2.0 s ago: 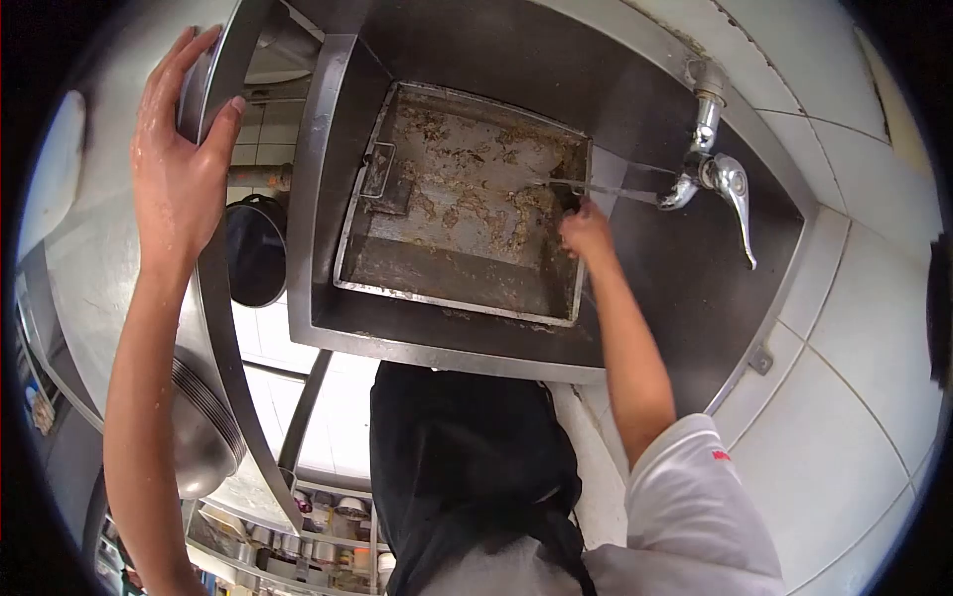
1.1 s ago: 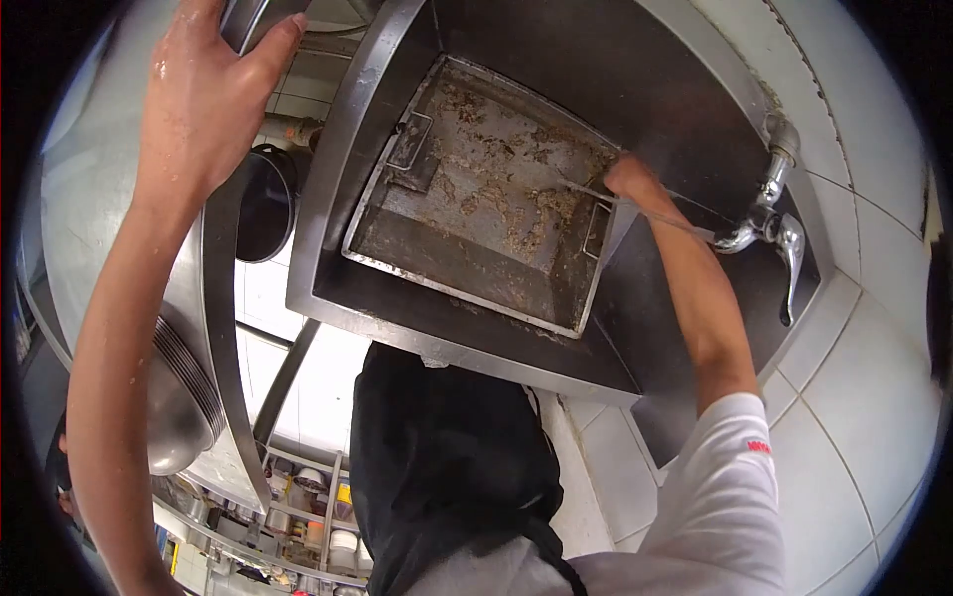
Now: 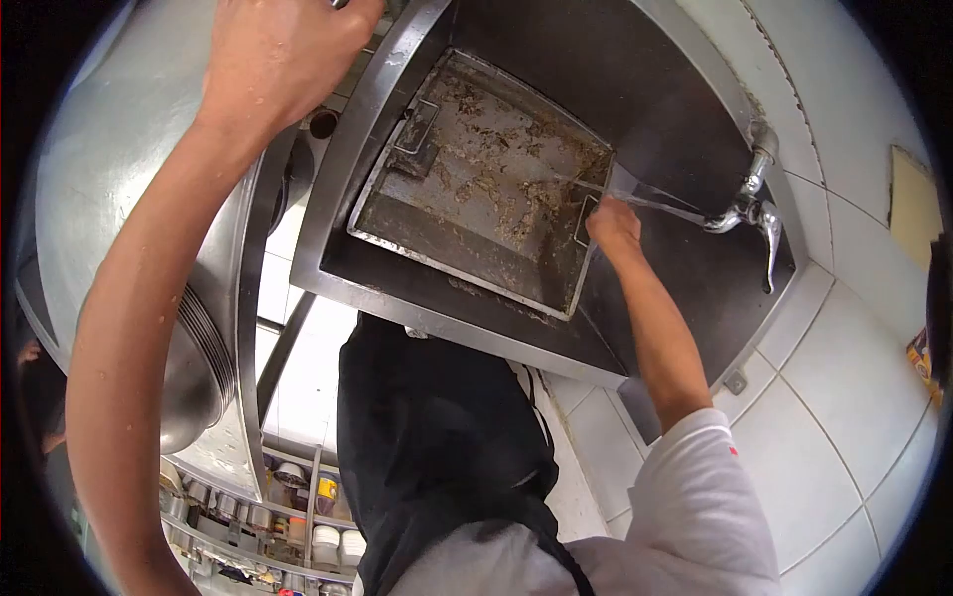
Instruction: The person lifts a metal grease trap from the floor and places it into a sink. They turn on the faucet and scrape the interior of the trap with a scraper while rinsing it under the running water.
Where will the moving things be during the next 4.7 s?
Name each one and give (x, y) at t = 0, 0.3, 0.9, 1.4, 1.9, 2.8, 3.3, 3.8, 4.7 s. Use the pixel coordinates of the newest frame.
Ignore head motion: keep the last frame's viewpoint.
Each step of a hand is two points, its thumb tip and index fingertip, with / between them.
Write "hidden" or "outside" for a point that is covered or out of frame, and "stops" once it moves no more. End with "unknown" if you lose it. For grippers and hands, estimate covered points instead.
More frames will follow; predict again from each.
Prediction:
black-handled metal scraper: hidden hidden (539, 298) (536, 275) (525, 239) (544, 208) (597, 171) (625, 158) (605, 165)
right hand: (603, 216)/(609, 208) (604, 221)/(608, 215) (546, 321)/(544, 318) (542, 264)/(539, 263) (539, 235)/(529, 232) (549, 207)/(543, 202) (593, 179)/(588, 176) (635, 156)/(631, 155) (609, 168)/(606, 164)

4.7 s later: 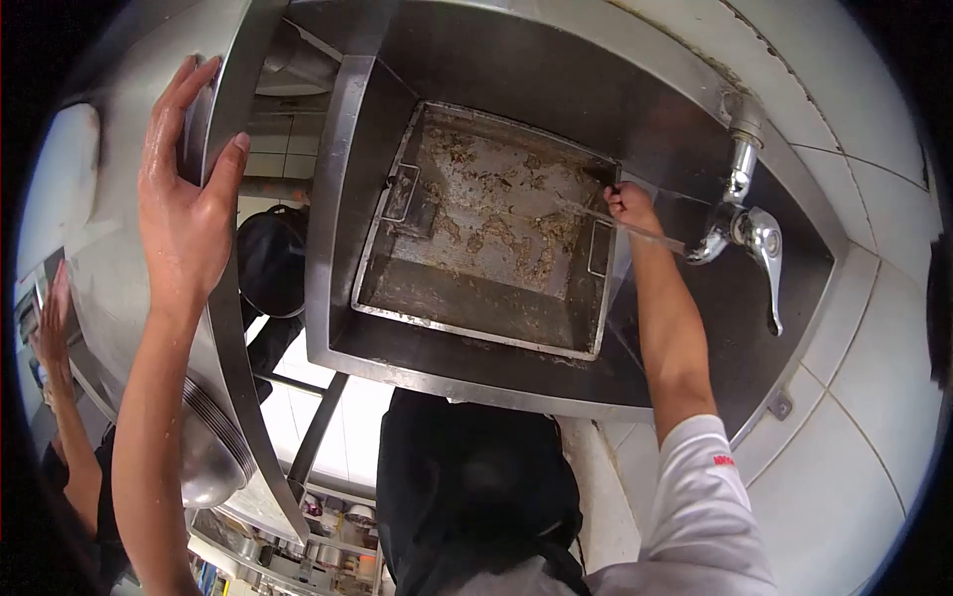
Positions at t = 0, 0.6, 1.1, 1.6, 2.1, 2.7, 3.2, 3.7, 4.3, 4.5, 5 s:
black-handled metal scraper: (610, 183) (582, 185) (570, 205) (475, 179) (471, 191) (466, 166) (550, 197) (514, 190) (546, 194) (502, 179) (584, 204)
left hand: (233, 131)/(217, 63) (241, 138)/(226, 58) (254, 140)/(236, 55) (255, 138)/(238, 53) (418, 209)/(411, 194) (410, 209)/(400, 205) stops
right hand: (616, 186)/(612, 182) (590, 184)/(584, 185) (575, 201)/(576, 202) (483, 188)/(473, 187) (477, 201)/(470, 197) (464, 174)/(471, 172) (546, 208)/(548, 202) (522, 198)/(526, 194) (533, 194)/(538, 190) (502, 190)/(509, 185) (571, 208)/(573, 204)

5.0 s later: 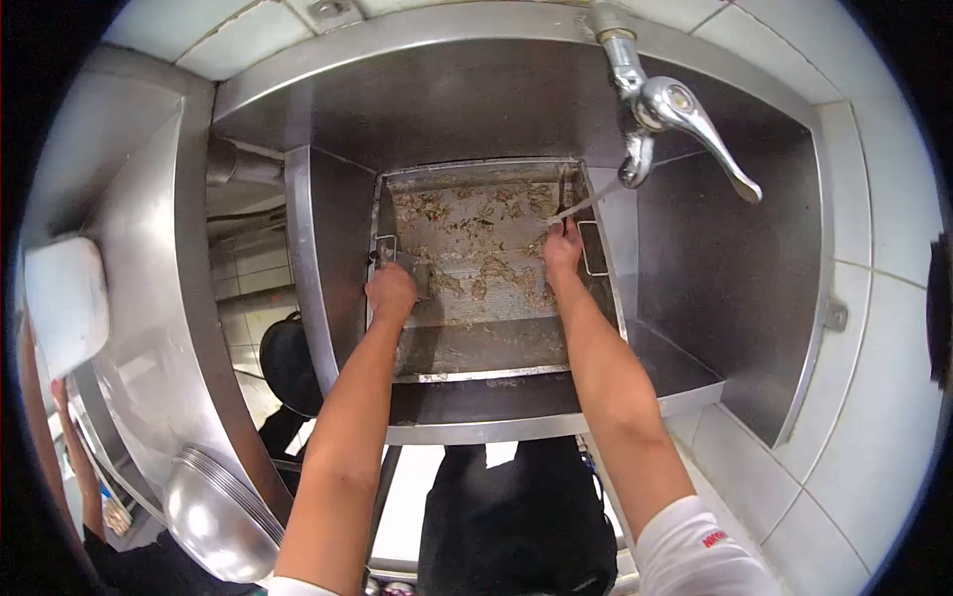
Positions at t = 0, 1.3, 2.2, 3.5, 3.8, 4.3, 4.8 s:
black-handled metal scraper: (563, 212) (560, 206) (557, 206) (554, 223) (540, 225) (505, 249) (411, 220)
right hand: (552, 220)/(554, 216) (557, 221)/(562, 211) (550, 215)/(561, 207) (547, 232)/(556, 223) (546, 235)/(536, 238) (509, 254)/(505, 266) (422, 227)/(431, 225)

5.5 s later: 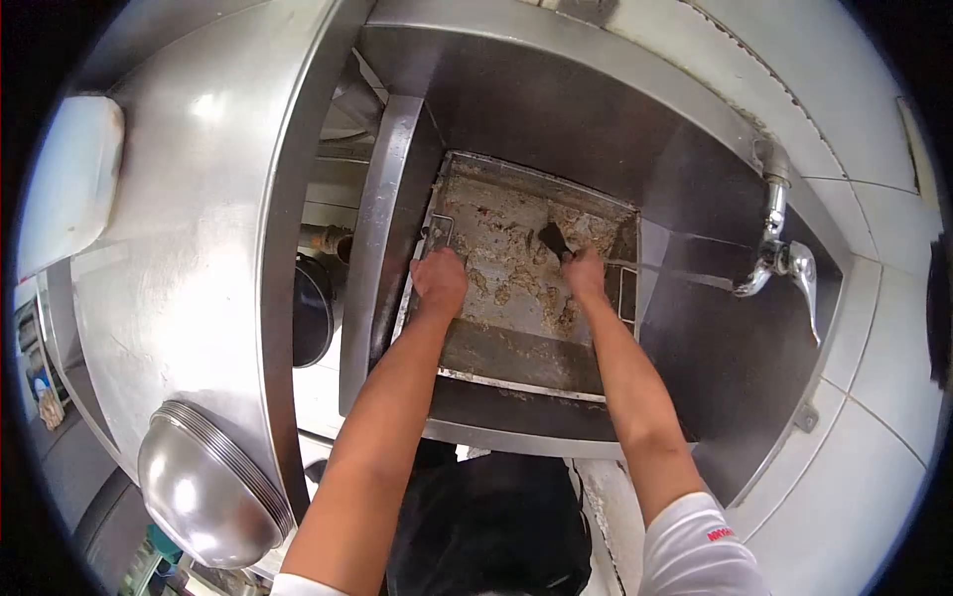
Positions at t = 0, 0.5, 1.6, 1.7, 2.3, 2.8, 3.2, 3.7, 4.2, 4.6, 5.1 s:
black-handled metal scraper: (558, 246) (480, 220) (587, 240) (580, 238) (547, 246) (571, 276) (576, 283) (581, 288) (584, 279) (592, 281) (599, 278)
right hand: (563, 253)/(571, 257) (495, 232)/(503, 228) (590, 248)/(581, 258) (586, 246)/(575, 255) (551, 255)/(541, 267) (581, 276)/(572, 282) (585, 289)/(577, 291) (582, 292)/(575, 287) (581, 285)/(576, 281) (582, 279)/(570, 283) (578, 276)/(582, 278)

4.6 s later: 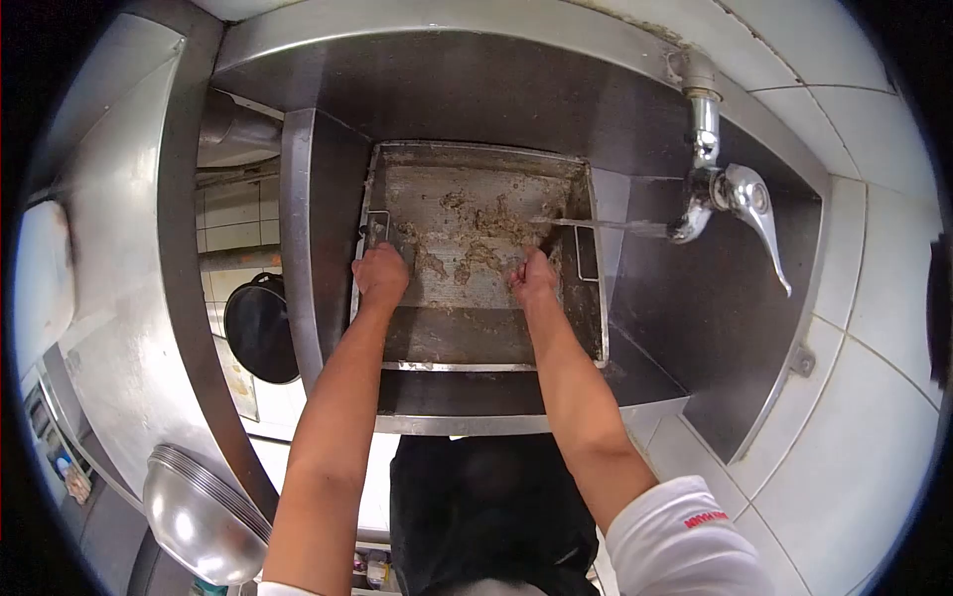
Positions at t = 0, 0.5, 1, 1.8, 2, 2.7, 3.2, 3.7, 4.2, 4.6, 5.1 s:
black-handled metal scraper: (546, 244) (558, 239) (564, 223) (546, 218) (565, 199) (547, 210) (553, 257) (560, 254) (554, 241) (551, 235) (557, 285)
right hand: (536, 245)/(524, 251) (534, 241)/(540, 242) (533, 243)/(540, 241) (522, 236)/(525, 236) (535, 207)/(533, 211) (530, 228)/(535, 223) (518, 273)/(528, 267) (527, 264)/(535, 262) (533, 266)/(533, 263) (520, 252)/(523, 254) (533, 299)/(541, 292)

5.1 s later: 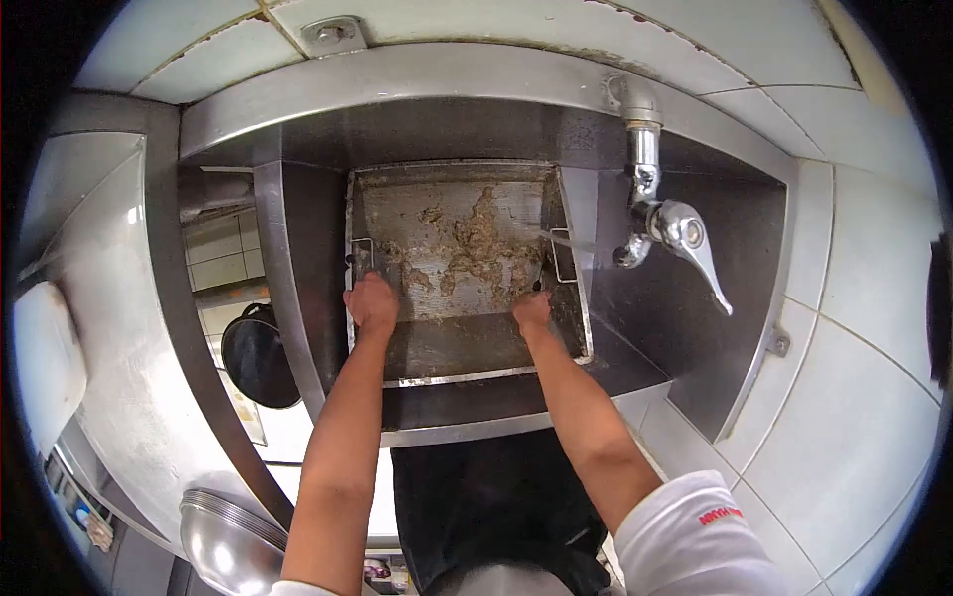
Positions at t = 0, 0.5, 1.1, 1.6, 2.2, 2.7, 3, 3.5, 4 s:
black-handled metal scraper: (538, 286) (536, 279) (520, 262) (522, 226) (519, 236) (517, 278) (522, 275) (517, 297) (500, 288)
right hand: (516, 302)/(523, 294) (523, 284)/(527, 292) (505, 287)/(522, 273) (519, 225)/(524, 227) (516, 235)/(519, 234) (525, 278)/(527, 275) (524, 271)/(527, 269) (525, 295)/(529, 289) (511, 281)/(514, 285)

